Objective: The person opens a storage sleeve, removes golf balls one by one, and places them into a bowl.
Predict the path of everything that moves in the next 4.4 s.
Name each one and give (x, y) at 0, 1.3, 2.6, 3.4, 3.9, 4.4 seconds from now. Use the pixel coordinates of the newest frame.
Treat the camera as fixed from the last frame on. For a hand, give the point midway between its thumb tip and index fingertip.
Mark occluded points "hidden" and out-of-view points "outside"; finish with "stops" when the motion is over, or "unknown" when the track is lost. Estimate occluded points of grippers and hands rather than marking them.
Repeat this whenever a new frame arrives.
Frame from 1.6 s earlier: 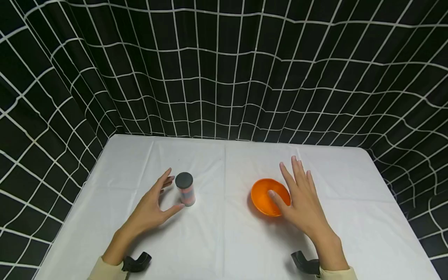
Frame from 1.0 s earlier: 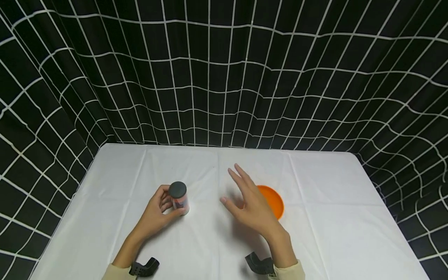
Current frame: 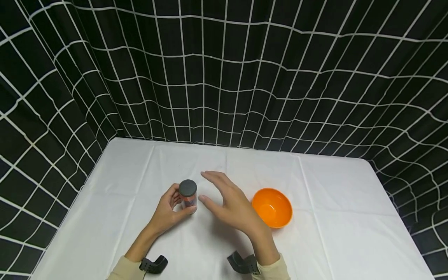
dark gray round cap: (188, 187) (188, 188) (188, 188) (189, 189) (202, 199) (202, 203)
right hand: (213, 182) (205, 183) (199, 185) (198, 185) (207, 194) (209, 199)

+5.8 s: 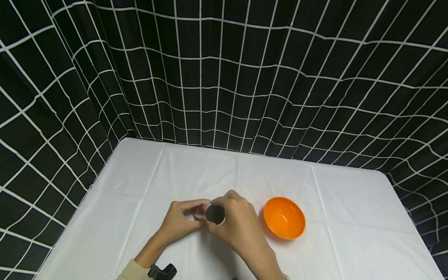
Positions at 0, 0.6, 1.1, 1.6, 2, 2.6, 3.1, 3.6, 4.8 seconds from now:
clear plastic tube: (204, 212) (203, 210) (203, 210) (203, 210) (202, 210) (202, 211) (204, 211) (202, 212) (201, 201)
dark gray round cap: (216, 214) (215, 211) (214, 208) (215, 211) (213, 210) (213, 211) (216, 210) (214, 212) (225, 193)
right hand: (222, 208) (222, 206) (222, 203) (220, 207) (219, 206) (219, 204) (221, 205) (220, 205) (232, 190)

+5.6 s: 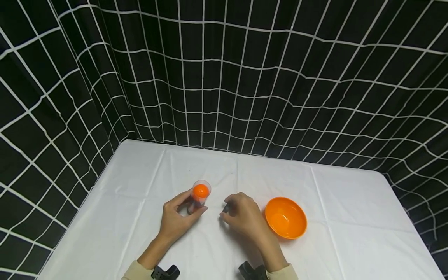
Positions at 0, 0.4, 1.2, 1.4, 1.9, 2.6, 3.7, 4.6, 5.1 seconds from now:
clear plastic tube: (198, 198) (198, 197) (211, 189) (217, 183) (212, 185) (210, 186) (211, 184) (207, 183) (212, 187)
orange golf ball: (201, 191) (201, 191) (221, 186) (227, 180) (226, 185) (224, 188) (240, 188) (285, 194) (291, 201)
blue golf ball: (197, 201) (197, 201) (208, 191) (213, 183) (209, 186) (207, 186) (208, 184) (204, 184) (210, 187)
orange golf ball: hidden (193, 208) (199, 195) (203, 186) (195, 188) (193, 188) (194, 186) (190, 186) (195, 189)
left hand: (214, 194) (214, 195) (226, 187) (231, 183) (228, 183) (225, 183) (226, 182) (221, 181) (225, 185)
right hand: (234, 202) (238, 210) (248, 189) (253, 185) (249, 183) (243, 184) (249, 185) (287, 189) (293, 197)

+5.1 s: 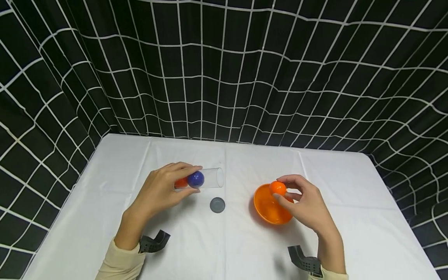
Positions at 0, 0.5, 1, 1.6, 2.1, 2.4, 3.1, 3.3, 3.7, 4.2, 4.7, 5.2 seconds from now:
clear plastic tube: (198, 179) (197, 178) (197, 178) (197, 179) (199, 180) (202, 182) (205, 185) (205, 184) (204, 183) stops
orange golf ball: (278, 189) (276, 192) (273, 196) (268, 212) stops
blue golf ball: (196, 179) (195, 179) (194, 179) (195, 180) (197, 181) (199, 183) (204, 185) (204, 184) (202, 183) (212, 183) (226, 186) (231, 183)
orange golf ball: (181, 182) (180, 182) (179, 183) (180, 183) (182, 184) (185, 186) (189, 187) (189, 187) (191, 185) (194, 182) (209, 183) (199, 182)
right hand: (280, 184) (280, 188) (277, 191) (279, 185) (274, 179) (261, 179) (242, 180) (241, 181) (239, 181) (236, 181) (236, 180) (239, 178)

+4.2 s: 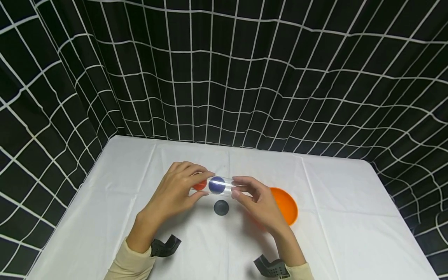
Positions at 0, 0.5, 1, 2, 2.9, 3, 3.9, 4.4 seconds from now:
blue golf ball: (217, 185) (231, 188) (235, 185) (252, 186) (274, 188) (275, 190) (276, 195) (274, 202)
orange golf ball: (199, 184) (214, 185) (205, 183) (187, 181) stops
right hand: (241, 183) (240, 183) (244, 180) (258, 182) (277, 184) (278, 185) (279, 189) (282, 185)

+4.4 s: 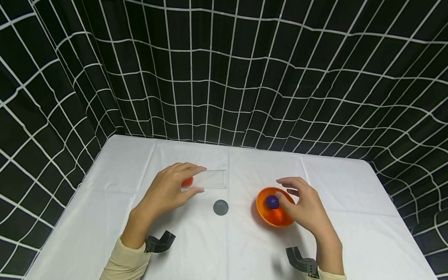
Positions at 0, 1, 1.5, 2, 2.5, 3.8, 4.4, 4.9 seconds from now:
orange golf ball: (187, 181) (188, 182) (191, 184) (193, 183) (196, 182) (231, 185) (249, 181) (263, 185)
right hand: (282, 185) (261, 181) (248, 182) (242, 183) (240, 183) (241, 180) (257, 177) (268, 181)

